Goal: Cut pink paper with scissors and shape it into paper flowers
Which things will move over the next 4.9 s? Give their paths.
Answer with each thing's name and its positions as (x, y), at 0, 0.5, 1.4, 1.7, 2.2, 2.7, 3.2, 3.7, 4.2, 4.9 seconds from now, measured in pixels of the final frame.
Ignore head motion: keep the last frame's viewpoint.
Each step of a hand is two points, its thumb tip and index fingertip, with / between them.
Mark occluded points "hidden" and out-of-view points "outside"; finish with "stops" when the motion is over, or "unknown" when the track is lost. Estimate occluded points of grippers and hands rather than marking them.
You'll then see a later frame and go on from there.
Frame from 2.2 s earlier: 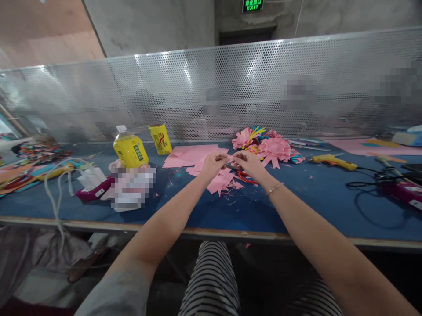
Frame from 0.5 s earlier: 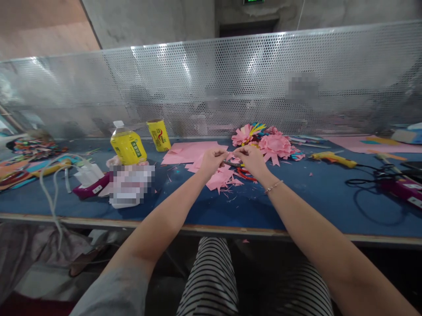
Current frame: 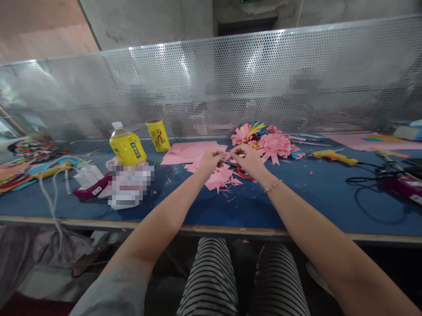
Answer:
right hand: (232, 154)/(232, 154) (233, 157)/(226, 160) (232, 159)/(226, 163) (237, 157)/(228, 154) (230, 153)/(232, 160) (229, 155)/(231, 162) (230, 156)/(232, 162) (230, 157)/(233, 162) (229, 157)/(230, 163) (230, 158)/(228, 156)

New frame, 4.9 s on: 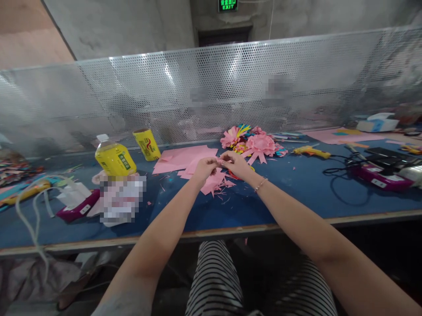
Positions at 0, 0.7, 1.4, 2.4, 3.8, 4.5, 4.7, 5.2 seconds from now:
small folded pink paper piece: (218, 162) (218, 159) (223, 164) (226, 168) stops
left hand: (222, 164)/(220, 166) (220, 164)/(217, 163) (226, 166)/(223, 168) (227, 173)/(227, 176) (231, 173)/(228, 179) (226, 176)/(225, 179) (226, 176)/(225, 181) (229, 173)/(227, 179)
right hand: (222, 162)/(220, 161) (221, 161)/(218, 161) (227, 165)/(225, 166) (227, 165)/(232, 168) (227, 168)/(230, 170) stops

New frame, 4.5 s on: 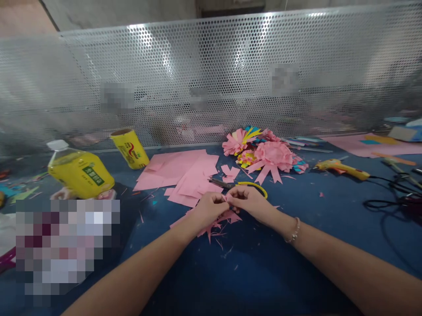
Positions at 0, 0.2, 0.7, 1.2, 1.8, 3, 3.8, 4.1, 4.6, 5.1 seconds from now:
left hand: (229, 205)/(227, 211) (228, 205)/(226, 211) (233, 202)/(230, 208) (235, 202)/(228, 207) (239, 208)/(237, 216) (233, 196)/(232, 197) (235, 197)/(234, 201) (232, 192)/(231, 194) (232, 193)/(230, 195) (234, 197)/(232, 199)
right hand: (226, 200)/(227, 200) (226, 198)/(229, 201) (229, 196)/(232, 200) (231, 192)/(235, 196) (228, 198)/(234, 201) (231, 194)/(232, 193) (237, 197)/(229, 191) (236, 191)/(235, 188) stops

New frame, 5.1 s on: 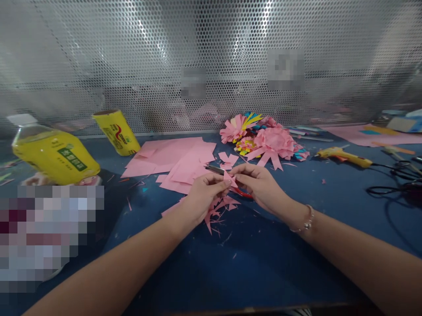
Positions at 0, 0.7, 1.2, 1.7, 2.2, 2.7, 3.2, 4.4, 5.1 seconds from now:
right hand: (234, 177)/(232, 174) (234, 179)/(231, 174) (233, 179)/(232, 174) (232, 180)/(237, 179) stops

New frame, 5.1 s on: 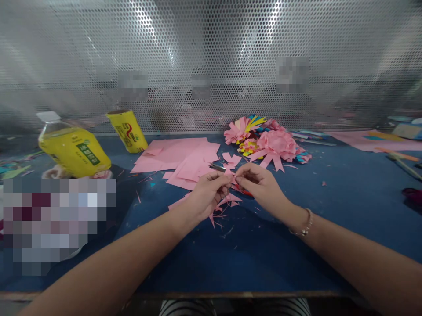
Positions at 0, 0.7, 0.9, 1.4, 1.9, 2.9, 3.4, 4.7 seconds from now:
right hand: (237, 179)/(238, 179) (240, 179)/(237, 178) (239, 179)/(238, 179) (238, 180)/(239, 179) (237, 180)/(239, 179) (239, 180)/(236, 181) (240, 179)/(234, 180) (243, 188)/(233, 188)

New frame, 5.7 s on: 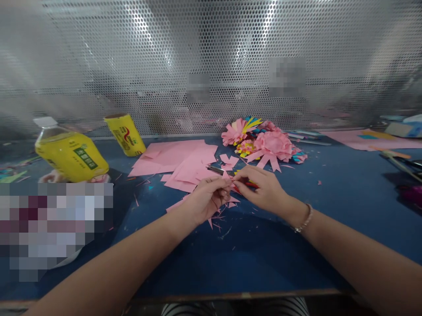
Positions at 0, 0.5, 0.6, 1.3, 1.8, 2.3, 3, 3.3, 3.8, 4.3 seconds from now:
left hand: (232, 181)/(230, 185) (231, 182)/(229, 184) (231, 182)/(227, 185) (229, 183)/(226, 183) (230, 181)/(227, 183) (235, 184)/(229, 188) (230, 183)/(228, 198) (231, 180)/(231, 194) (232, 179)/(233, 196) (231, 180)/(230, 192)
right hand: (238, 182)/(235, 184) (237, 184)/(234, 185) (237, 184)/(235, 185) (238, 188)/(232, 188) (239, 188)/(231, 188) (234, 179)/(241, 192) (229, 185)/(238, 197) (229, 184)/(236, 195) (235, 187)/(238, 192) (230, 183)/(237, 190)

